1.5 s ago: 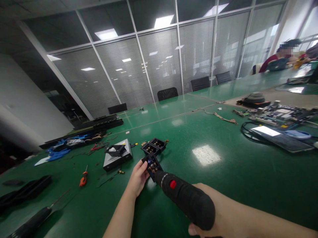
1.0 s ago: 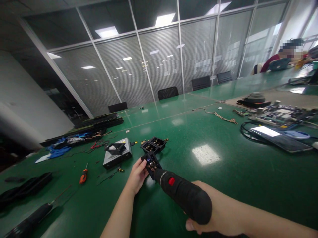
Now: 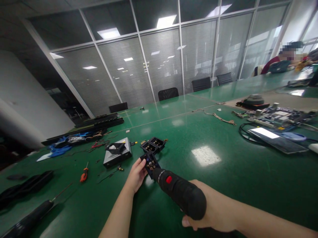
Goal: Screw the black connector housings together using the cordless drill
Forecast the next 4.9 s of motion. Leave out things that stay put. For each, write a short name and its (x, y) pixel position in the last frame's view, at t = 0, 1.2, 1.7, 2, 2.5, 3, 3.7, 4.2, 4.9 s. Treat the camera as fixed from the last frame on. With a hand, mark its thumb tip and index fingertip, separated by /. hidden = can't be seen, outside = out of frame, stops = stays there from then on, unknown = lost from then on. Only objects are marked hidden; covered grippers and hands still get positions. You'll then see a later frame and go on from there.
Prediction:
right hand: (182, 236)/(184, 212) (185, 237)/(183, 212) (182, 237)/(184, 213) (184, 237)/(183, 212) outside/(183, 212) (182, 236)/(184, 211) (184, 228)/(184, 207) (183, 228)/(185, 208) outside/(185, 222)

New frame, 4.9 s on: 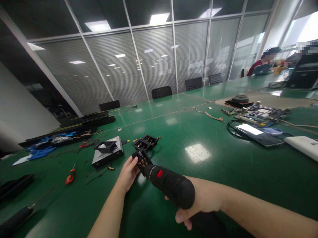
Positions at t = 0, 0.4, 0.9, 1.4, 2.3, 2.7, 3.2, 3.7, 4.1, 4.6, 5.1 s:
right hand: (177, 235)/(176, 216) (178, 237)/(182, 219) (177, 237)/(179, 216) (176, 237)/(176, 216) (175, 237)/(179, 217) (176, 233)/(179, 214) (176, 231)/(179, 214) (177, 231)/(181, 215) (177, 232)/(178, 214) (178, 232)/(180, 216) (177, 233)/(182, 218)

